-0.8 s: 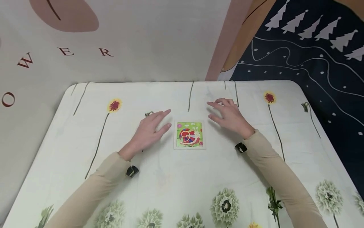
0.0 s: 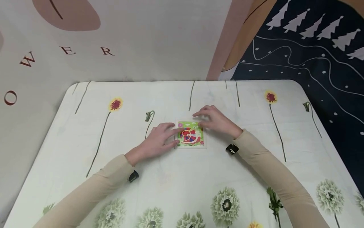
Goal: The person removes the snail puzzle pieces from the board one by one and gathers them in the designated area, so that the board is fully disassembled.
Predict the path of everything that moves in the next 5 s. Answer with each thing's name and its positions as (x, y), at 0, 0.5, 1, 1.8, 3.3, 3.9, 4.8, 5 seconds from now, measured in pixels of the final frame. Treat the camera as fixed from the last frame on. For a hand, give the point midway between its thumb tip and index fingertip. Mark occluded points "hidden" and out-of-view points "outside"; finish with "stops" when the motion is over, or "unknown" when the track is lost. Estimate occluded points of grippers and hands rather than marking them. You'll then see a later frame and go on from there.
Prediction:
right hand: (191, 121) (184, 125) (179, 125) (177, 124) (177, 126) (177, 126) (177, 122) (179, 121)

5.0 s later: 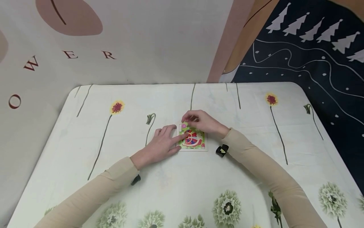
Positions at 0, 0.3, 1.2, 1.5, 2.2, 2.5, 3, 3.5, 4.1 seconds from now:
green puzzle piece with pink flower: (185, 126) (189, 124) (210, 118) (216, 116) (223, 111) stops
left hand: (179, 142) (180, 141) (180, 141) (181, 144) (183, 140) (185, 137) stops
right hand: (180, 123) (184, 120) (205, 113) (212, 110) (218, 106) (219, 106) (219, 105) (211, 106) (196, 112)

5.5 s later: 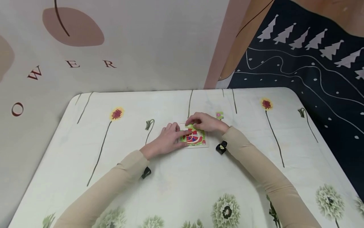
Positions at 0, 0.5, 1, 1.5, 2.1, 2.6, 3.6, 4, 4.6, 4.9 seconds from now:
green puzzle piece with red tip: (191, 127) (191, 126) (191, 126) (191, 125) (193, 123) (202, 121) (224, 115) (227, 115) stops
right hand: (185, 126) (186, 127) (187, 126) (187, 123) (191, 120) (201, 117) (223, 112) stops

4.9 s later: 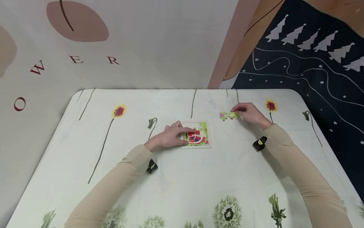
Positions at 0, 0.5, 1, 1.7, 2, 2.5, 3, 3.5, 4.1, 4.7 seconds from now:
right hand: (229, 112) (228, 112) (228, 111) (214, 114) (206, 116) (197, 122) (196, 127) (196, 127) (198, 122) (202, 121)

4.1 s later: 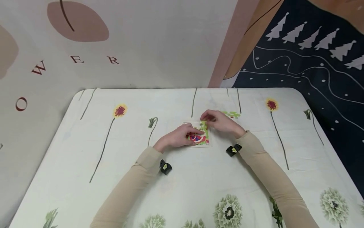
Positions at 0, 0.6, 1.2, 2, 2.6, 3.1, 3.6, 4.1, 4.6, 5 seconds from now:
green puzzle piece with white lettering: (204, 125) (207, 125) (218, 121) (240, 114) (243, 116) stops
right hand: (199, 121) (203, 120) (214, 116) (237, 109) (240, 112) (239, 112) (240, 112) (241, 112) (234, 115) (224, 119)

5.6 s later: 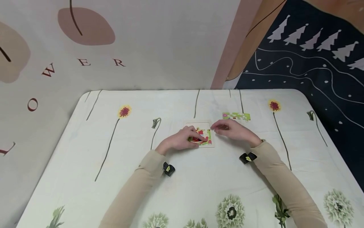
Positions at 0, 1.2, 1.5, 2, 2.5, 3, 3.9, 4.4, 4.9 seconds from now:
green, white and red puzzle piece: (208, 134) (207, 134) (208, 134) (208, 133) (210, 129) (215, 130) (231, 126) (240, 124) (245, 121)
right hand: (209, 130) (206, 131) (207, 131) (206, 131) (209, 126) (215, 126) (232, 123) (241, 120) (246, 117)

